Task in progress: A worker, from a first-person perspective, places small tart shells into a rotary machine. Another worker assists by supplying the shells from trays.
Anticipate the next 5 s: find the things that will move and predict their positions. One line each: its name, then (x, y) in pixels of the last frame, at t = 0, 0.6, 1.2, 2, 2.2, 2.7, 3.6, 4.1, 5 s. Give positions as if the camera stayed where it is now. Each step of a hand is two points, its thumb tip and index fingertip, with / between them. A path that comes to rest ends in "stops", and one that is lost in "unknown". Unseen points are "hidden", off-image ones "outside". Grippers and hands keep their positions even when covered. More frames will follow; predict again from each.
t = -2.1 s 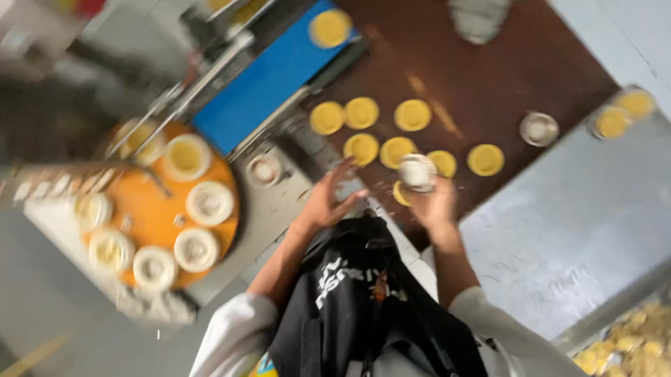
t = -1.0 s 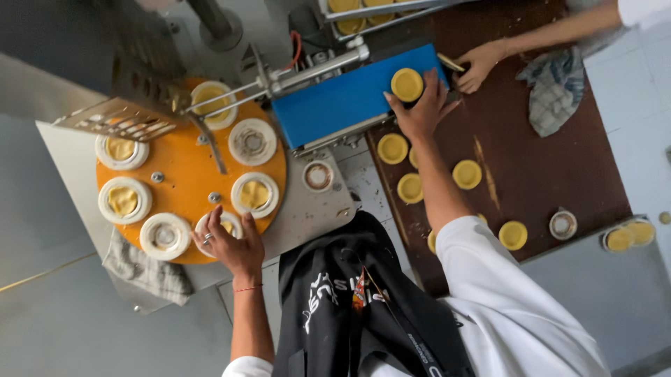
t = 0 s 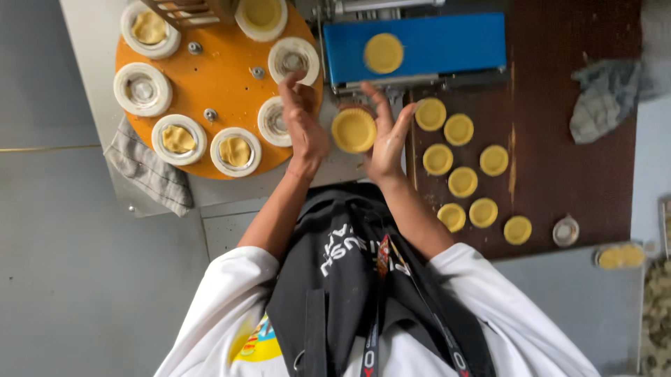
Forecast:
yellow tart shell: (353, 130) (379, 170) (436, 213) (466, 230) stops
yellow tart shell: hidden hidden hidden hidden hidden hidden hidden (268, 75) (466, 57)
metal tart tin with dough: (609, 258) (609, 258) (609, 258) (634, 270) (665, 279) (644, 282) (332, 215) (218, 163) (263, 158)
metal tart tin with dough: (631, 256) (631, 256) (631, 256) (631, 256) (650, 261) (628, 275) (312, 186) (164, 153) (170, 100)
left hand: (294, 121)/(306, 76) (346, 123)/(368, 123) (460, 178)/(456, 161) (473, 223)/(468, 216) (465, 229)/(471, 219) (461, 227)/(461, 213) (324, 199)/(321, 186) (218, 173)/(197, 146) (285, 173)/(260, 149)
right hand: (418, 122)/(365, 91) (444, 182)/(410, 135) (474, 209)/(456, 200) (616, 256)/outside (649, 263)/outside (617, 266)/(651, 273) (350, 206)/(324, 185) (234, 171)/(226, 140) (446, 68)/(486, 53)

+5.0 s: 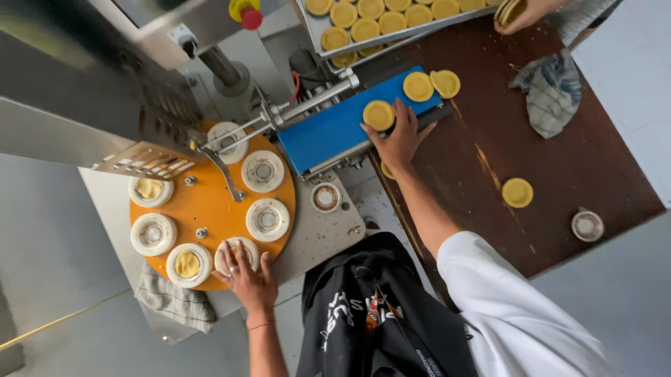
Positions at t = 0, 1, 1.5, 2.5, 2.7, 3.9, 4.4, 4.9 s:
yellow tart shell: (379, 115) (341, 219) (354, 207) (456, 164) stops
yellow tart shell: hidden hidden hidden (313, 153) (313, 153) (363, 218) (375, 218) (439, 201)
metal tart tin with dough: (237, 258) (188, 222) stops
left hand: (265, 260)/(240, 247) (304, 211)/(316, 189) (312, 185)/(329, 210) (371, 221)/(345, 194) (354, 222)/(343, 200) (342, 221)/(361, 200) (361, 228)/(378, 200) (374, 202)/(373, 192)
right hand: (365, 130)/(396, 104) (386, 214)/(367, 187) (393, 191)/(367, 172) (403, 152)/(423, 119) (363, 155)/(394, 107) (402, 198)/(372, 174) (420, 199)/(390, 176) (421, 190)/(438, 169)

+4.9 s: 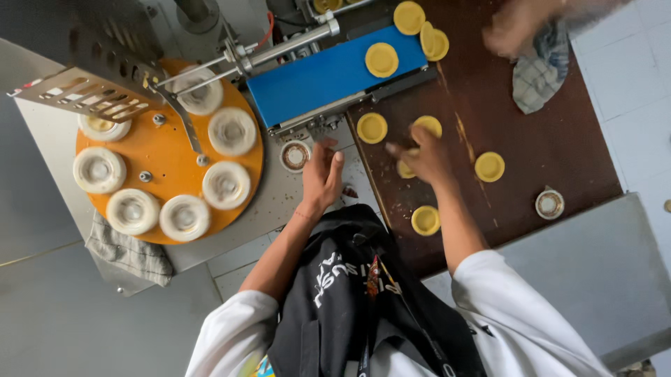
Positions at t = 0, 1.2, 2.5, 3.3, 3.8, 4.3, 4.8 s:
yellow tart shell: (382, 60) (296, 158) (334, 156) (420, 143) stops
yellow tart shell: hidden hidden (320, 80) (388, 52) (286, 146) (302, 156) (334, 154)
left hand: (338, 160)/(339, 151) (255, 153)/(299, 129) (305, 164)/(334, 131) (302, 144)/(314, 137) (265, 161)/(292, 130) (255, 146)/(272, 131) (280, 150)/(291, 120)
right hand: (390, 154)/(410, 135) (354, 127)/(307, 101) (378, 148)/(346, 119) (365, 63)/(412, 38) (296, 178)/(308, 109) (356, 137)/(316, 118) (386, 139)/(350, 119)

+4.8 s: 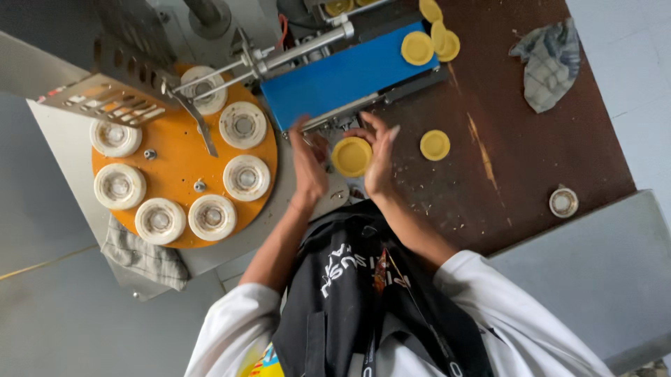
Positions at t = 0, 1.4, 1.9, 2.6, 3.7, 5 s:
yellow tart shell: (351, 156) (390, 142) (394, 134) stops
yellow tart shell: (417, 48) (417, 48) (450, 44) (277, 151) (359, 166) (427, 121)
left hand: (301, 153)/(308, 124) (323, 152)/(324, 158) (332, 171)/(329, 176) (264, 166)/(282, 126) (307, 148)/(323, 157) (331, 144)/(337, 151)
right hand: (403, 141)/(366, 121) (374, 142)/(391, 124) (414, 63)/(467, 39) (293, 182)/(307, 115) (409, 155)/(369, 130) (433, 119)/(440, 114)

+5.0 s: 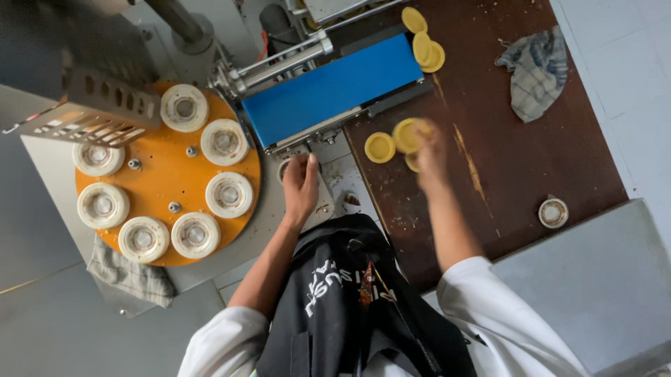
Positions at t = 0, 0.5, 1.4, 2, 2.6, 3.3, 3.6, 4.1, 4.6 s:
yellow tart shell: (410, 135) (432, 117) hidden hidden hidden hidden hidden hidden hidden
yellow tart shell: (421, 48) (422, 48) (311, 131) (290, 186) (301, 188) (318, 183) (341, 183) (415, 162) (418, 161)
left hand: (310, 163)/(318, 168) (316, 184)/(317, 191) (272, 185)/(275, 173) (246, 188)/(265, 151) (241, 186)/(246, 158) (283, 209)/(285, 164) (318, 168)/(330, 154) (318, 193)/(318, 169) (343, 218)/(359, 176)
right hand: (417, 132)/(425, 127) (409, 67)/(442, 41) (311, 158)/(335, 100) (340, 160)/(291, 150) (350, 159)/(304, 151) (373, 164)/(339, 140) (386, 154)/(347, 141) (408, 160)/(427, 136) (367, 192)/(344, 181)

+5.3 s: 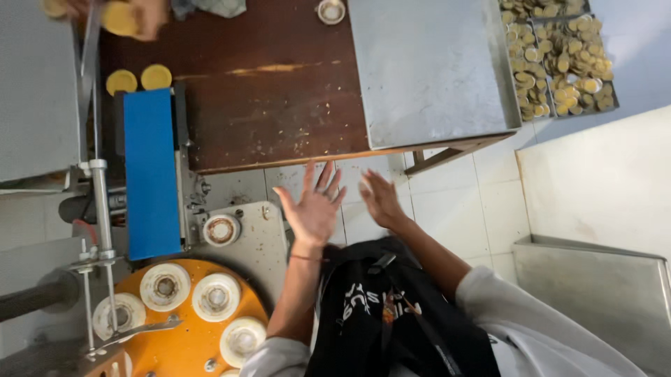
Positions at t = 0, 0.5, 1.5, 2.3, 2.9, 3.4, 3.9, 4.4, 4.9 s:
empty metal baking tray: (432, 63) (432, 63) (484, 10) outside (609, 4) (485, 39) (454, 62) (468, 57) (468, 57)
tray heaped with dough-filled tins: (527, 71) (527, 71) (527, 71) (527, 71) (527, 71) (527, 71) (527, 71) (531, 57) (523, 63)
left hand: (272, 197)/(312, 165) (392, 199)/(394, 200) (518, 102)/(498, 101) (637, 54)/(602, 24) (543, 92)/(521, 96) (469, 94)/(456, 101) (431, 110)/(426, 110) (429, 95)/(417, 95) (456, 104)/(448, 107)
right hand: (355, 191)/(358, 168) (467, 213)/(469, 210) (550, 75)/(534, 91) outside (639, 50)/(639, 57) (478, 88)/(483, 94) (436, 119)/(426, 116) (500, 96)/(500, 99) (484, 109)/(484, 109)

